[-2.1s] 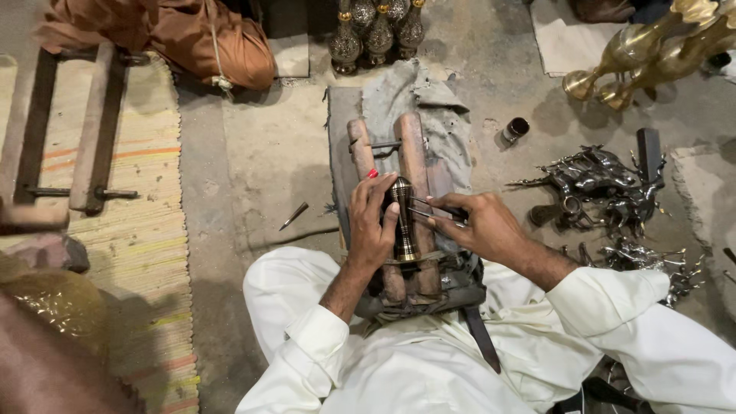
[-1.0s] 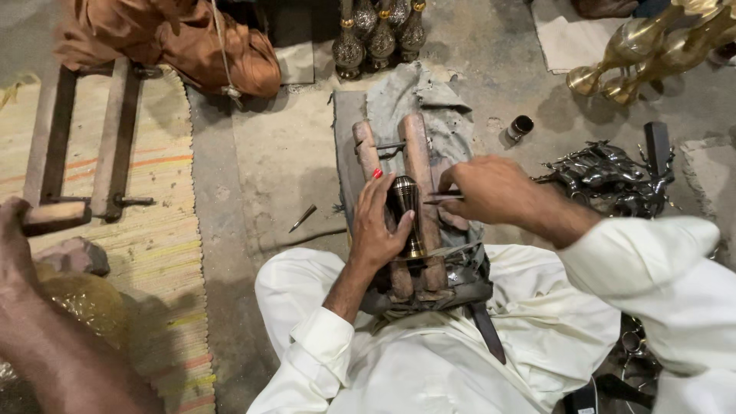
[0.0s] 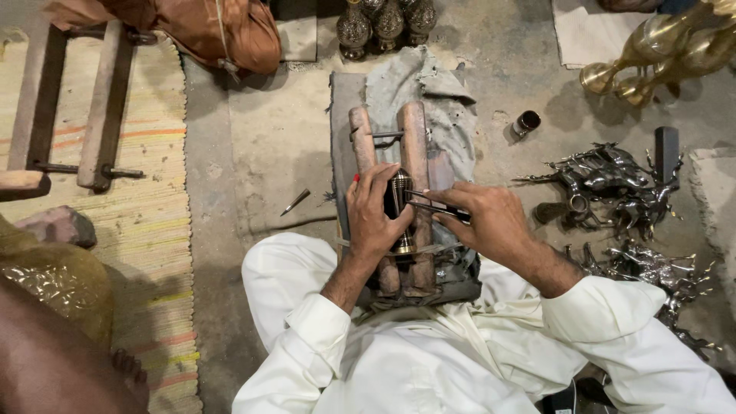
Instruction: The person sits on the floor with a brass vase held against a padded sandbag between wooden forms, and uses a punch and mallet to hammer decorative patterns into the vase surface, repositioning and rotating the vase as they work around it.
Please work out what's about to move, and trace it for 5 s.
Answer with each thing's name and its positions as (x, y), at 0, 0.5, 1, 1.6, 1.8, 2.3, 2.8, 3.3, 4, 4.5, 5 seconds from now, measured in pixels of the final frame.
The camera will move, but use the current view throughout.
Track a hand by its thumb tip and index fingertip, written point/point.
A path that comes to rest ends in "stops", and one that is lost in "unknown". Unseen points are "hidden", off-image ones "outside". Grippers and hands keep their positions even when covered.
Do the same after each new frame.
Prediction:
metal dividers: (439, 206) (409, 197) (424, 195) (441, 194) (455, 194) (447, 203) (423, 194) (418, 198) (419, 199) (419, 199) hidden
left hand: (409, 206)/(395, 166) (405, 205)/(396, 164) (413, 205)/(401, 162) (413, 205)/(398, 159) (419, 201)/(407, 157) (418, 208)/(402, 157) (400, 198)/(402, 159) (394, 197)/(401, 158) (398, 205)/(403, 157) stops
right hand: (440, 220)/(429, 195) (428, 212)/(424, 208) (430, 209)/(434, 202) (453, 211)/(432, 184) (460, 210)/(453, 181) (448, 215)/(450, 197) (430, 203)/(444, 199) (424, 207)/(439, 198) (424, 213)/(435, 215) (419, 213)/(426, 198) (437, 207)/(420, 197)

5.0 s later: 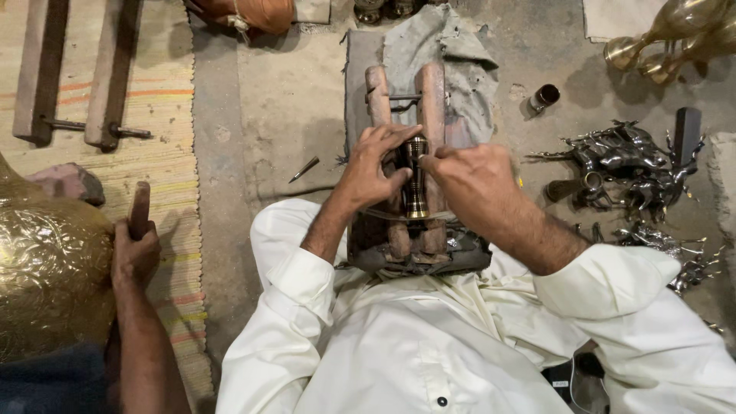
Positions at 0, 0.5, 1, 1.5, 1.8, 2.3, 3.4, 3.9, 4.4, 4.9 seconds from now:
small dark brass vase: (415, 176) (417, 175) (418, 175) (417, 176) (418, 178) (418, 179) (421, 177) (421, 201) (426, 189) (429, 163)
left hand: (410, 174)/(419, 127) (416, 169)/(417, 158) (419, 170)/(417, 160) (408, 162)/(417, 146) (417, 142)/(420, 126) (418, 138)/(421, 129) (424, 135)/(424, 126) (418, 139)/(420, 124) (431, 136)/(430, 126) (433, 137)/(430, 130)
right hand: (451, 177)/(433, 166) (447, 175)/(442, 177) (445, 171)/(440, 174) (443, 171)/(438, 168) (454, 175)/(444, 157) (447, 152)/(452, 156) (450, 171)/(440, 159) (433, 168)/(441, 165) (444, 175)/(447, 176) (419, 213)/(425, 203)

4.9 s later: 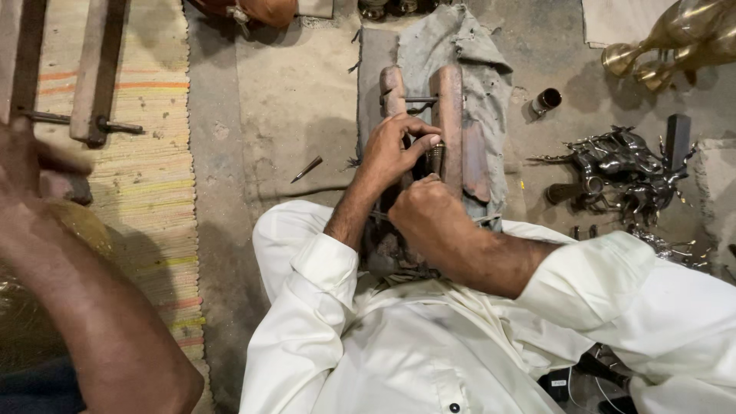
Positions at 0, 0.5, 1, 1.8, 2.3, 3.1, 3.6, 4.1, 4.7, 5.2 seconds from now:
small dark brass vase: (435, 164) (430, 183) (422, 183) (424, 182) (424, 158) (421, 182) stops
metal dividers: hidden hidden hidden (463, 166) (470, 160) (478, 153) (467, 164) stops
thin grey cord strap: (434, 226) (434, 226) (434, 226) (434, 226) (434, 226) (434, 226) (434, 226) (435, 224) (438, 210) (425, 211)
slender metal punch: hidden hidden hidden hidden hidden hidden hidden hidden (394, 203) (353, 208)
left hand: (441, 139)/(438, 132) (436, 139)/(433, 131) (428, 141)/(427, 132) (430, 140)/(428, 133) (430, 139)/(428, 131) (345, 278)/(346, 268) (320, 267)/(325, 260) (384, 228)/(380, 216) (401, 212)/(393, 193) (355, 216)/(356, 199)
right hand: (427, 216)/(433, 206) (467, 176)/(464, 177) (464, 173)/(455, 167) (467, 176)/(452, 163) (429, 197)/(435, 193) (472, 170)/(482, 140) (471, 185)/(475, 165) (444, 222)/(454, 213) (457, 196)/(461, 172) (405, 161)/(413, 146)

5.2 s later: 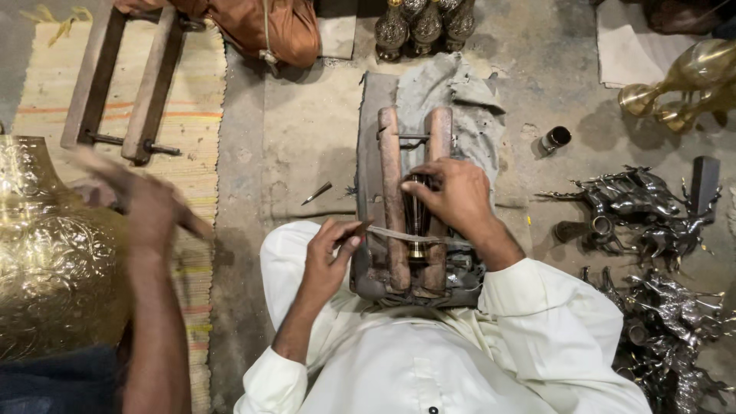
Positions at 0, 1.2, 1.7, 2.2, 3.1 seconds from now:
slender metal punch: (355, 231) (357, 207) (346, 212) (353, 211) (382, 207)
left hand: (356, 238)/(359, 223) (374, 234)/(370, 213) (362, 236)/(357, 213) (369, 236)/(365, 214) (395, 214)/(392, 195)
right hand: (406, 190)/(416, 176) (415, 202)/(418, 183) (498, 205)/(499, 207) (454, 223)/(448, 224) (538, 162)/(518, 160)

